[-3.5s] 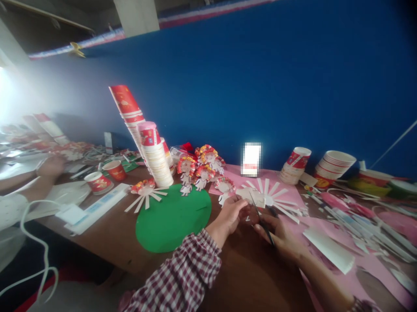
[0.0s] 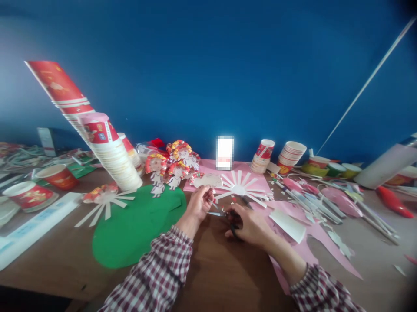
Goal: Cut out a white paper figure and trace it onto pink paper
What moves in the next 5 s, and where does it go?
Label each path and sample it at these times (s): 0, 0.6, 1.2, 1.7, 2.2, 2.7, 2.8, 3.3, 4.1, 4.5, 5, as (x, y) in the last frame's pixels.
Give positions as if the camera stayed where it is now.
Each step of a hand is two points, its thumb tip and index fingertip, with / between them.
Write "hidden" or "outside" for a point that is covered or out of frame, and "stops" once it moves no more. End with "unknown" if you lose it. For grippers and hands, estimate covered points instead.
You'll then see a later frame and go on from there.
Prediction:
black-handled scissors: (226, 218) (225, 216) (228, 213) (234, 217) (234, 213) stops
white paper figure cutout: (208, 181) (210, 182) (211, 183) (207, 181) (218, 183) (223, 189) stops
left hand: (210, 186)/(209, 188) (213, 187)/(211, 190) (214, 188)/(211, 190) (210, 186)/(209, 186) (217, 189)/(215, 190) (222, 194)/(220, 194) stops
right hand: (229, 235)/(228, 213) (227, 228)/(229, 213) (226, 225)/(227, 212) (228, 224)/(227, 218) (228, 222)/(227, 219) stops

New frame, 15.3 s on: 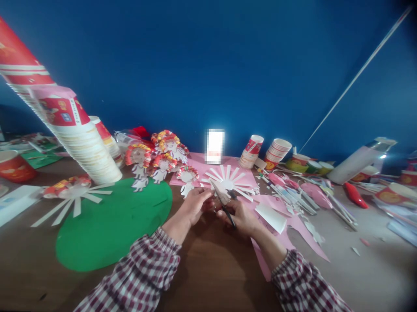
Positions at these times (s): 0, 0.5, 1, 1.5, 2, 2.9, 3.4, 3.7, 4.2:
black-handled scissors: (223, 207) (225, 207) (226, 208) (226, 208) (225, 208) (235, 218) (227, 217) (223, 208) (224, 204)
white paper figure cutout: (220, 191) (220, 192) (221, 192) (220, 192) (220, 192) (196, 176) stops
left hand: (216, 191)/(214, 193) (216, 192)/(214, 192) (216, 191)/(214, 193) (216, 191)/(214, 193) (218, 192)/(216, 194) (198, 179)/(194, 182) stops
right hand: (217, 216)/(214, 212) (217, 216)/(222, 217) (218, 215)/(225, 218) (219, 215)/(222, 217) (218, 213)/(220, 217) (247, 225)/(243, 220) (233, 224)/(232, 212) (226, 216)/(227, 204) (223, 212)/(226, 202)

